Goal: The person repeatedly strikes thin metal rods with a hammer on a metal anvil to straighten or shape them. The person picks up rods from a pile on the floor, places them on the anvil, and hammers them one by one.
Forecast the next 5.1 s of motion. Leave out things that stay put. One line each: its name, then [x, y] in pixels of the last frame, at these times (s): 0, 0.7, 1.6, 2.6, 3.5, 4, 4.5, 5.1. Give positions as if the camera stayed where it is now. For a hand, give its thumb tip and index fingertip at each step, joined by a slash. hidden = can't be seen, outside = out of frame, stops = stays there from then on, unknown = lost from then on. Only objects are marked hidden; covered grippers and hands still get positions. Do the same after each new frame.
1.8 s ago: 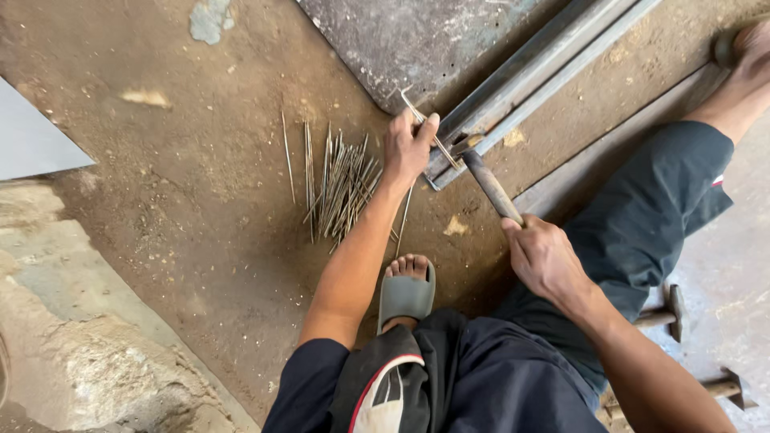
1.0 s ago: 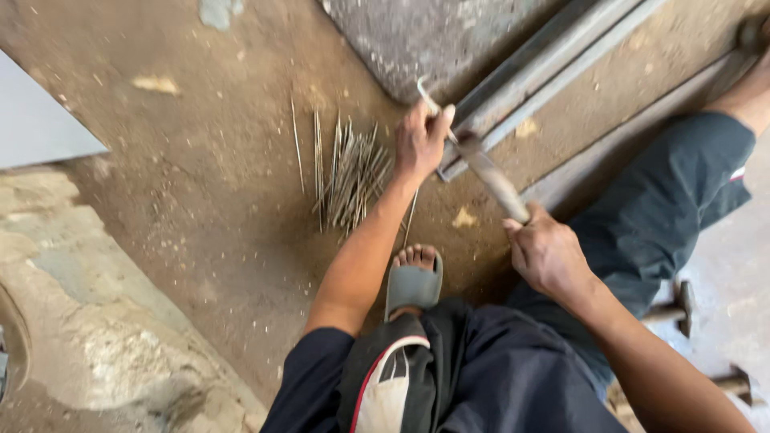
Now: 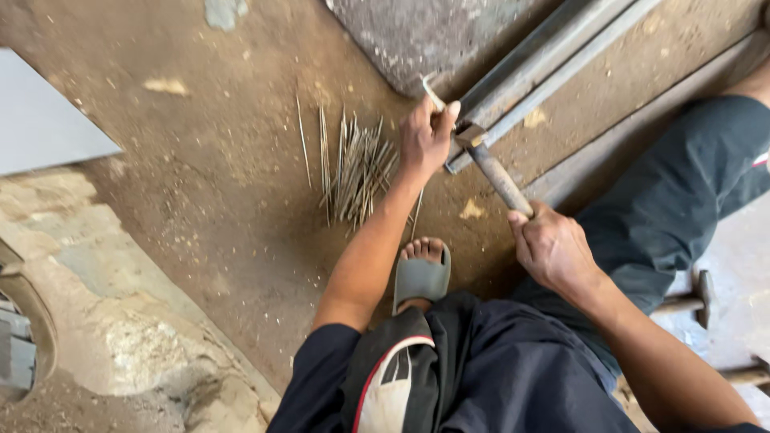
wooden-handled hammer: [498, 178] [524, 206] [523, 209] [519, 210] [524, 210] [518, 186] [496, 190] [500, 191]
small bunch of thin metal rods with hooked ends: [442, 108] [374, 124] [237, 175] stops
small bunch of thin metal rods: hidden hidden hidden [417, 120] [449, 131] [431, 111] [440, 110] [440, 111]
left hand: [458, 106]/[441, 106] [376, 103]/[374, 120] [364, 166]/[344, 164] [423, 122]/[418, 113] [456, 131]/[456, 124] [434, 109]/[435, 101] [444, 110]/[445, 105] [445, 111]/[446, 104]
right hand: [514, 211]/[531, 232] [508, 231]/[521, 252] [507, 230]/[523, 250] [496, 233]/[515, 253] [511, 214]/[508, 241] [520, 221]/[534, 239] stops

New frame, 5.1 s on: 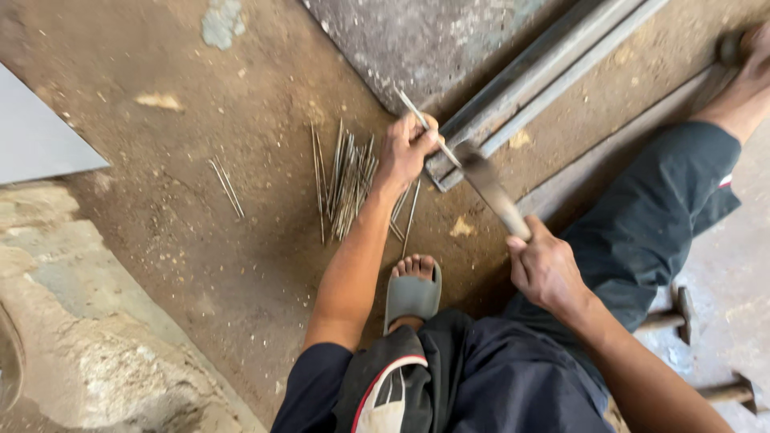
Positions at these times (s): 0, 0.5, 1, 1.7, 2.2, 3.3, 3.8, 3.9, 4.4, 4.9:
wooden-handled hammer: [497, 198] [508, 204] [499, 193] [533, 212] [531, 275] [531, 275] [531, 275] [531, 275] [515, 243] [519, 195]
small bunch of thin metal rods: [430, 130] [423, 121] [427, 124] [400, 135] [445, 163] [454, 202] [452, 183] [470, 195] [423, 136] [430, 133]
left hand: [435, 130]/[435, 124] [436, 129]/[435, 126] [438, 132]/[435, 129] [406, 133]/[407, 131] [456, 166]/[457, 163] [443, 176]/[448, 181] [445, 160]/[448, 165] [465, 177]/[470, 178] [427, 123]/[428, 124] [435, 122]/[434, 125]
right hand: [509, 237]/[520, 252] [509, 236]/[516, 237] [503, 232]/[521, 246] [532, 239]/[536, 275] [491, 192]/[485, 185] [483, 261]/[470, 245] [494, 238]/[495, 232] [495, 239]/[493, 232] [492, 242]/[493, 265] [517, 232]/[526, 247]

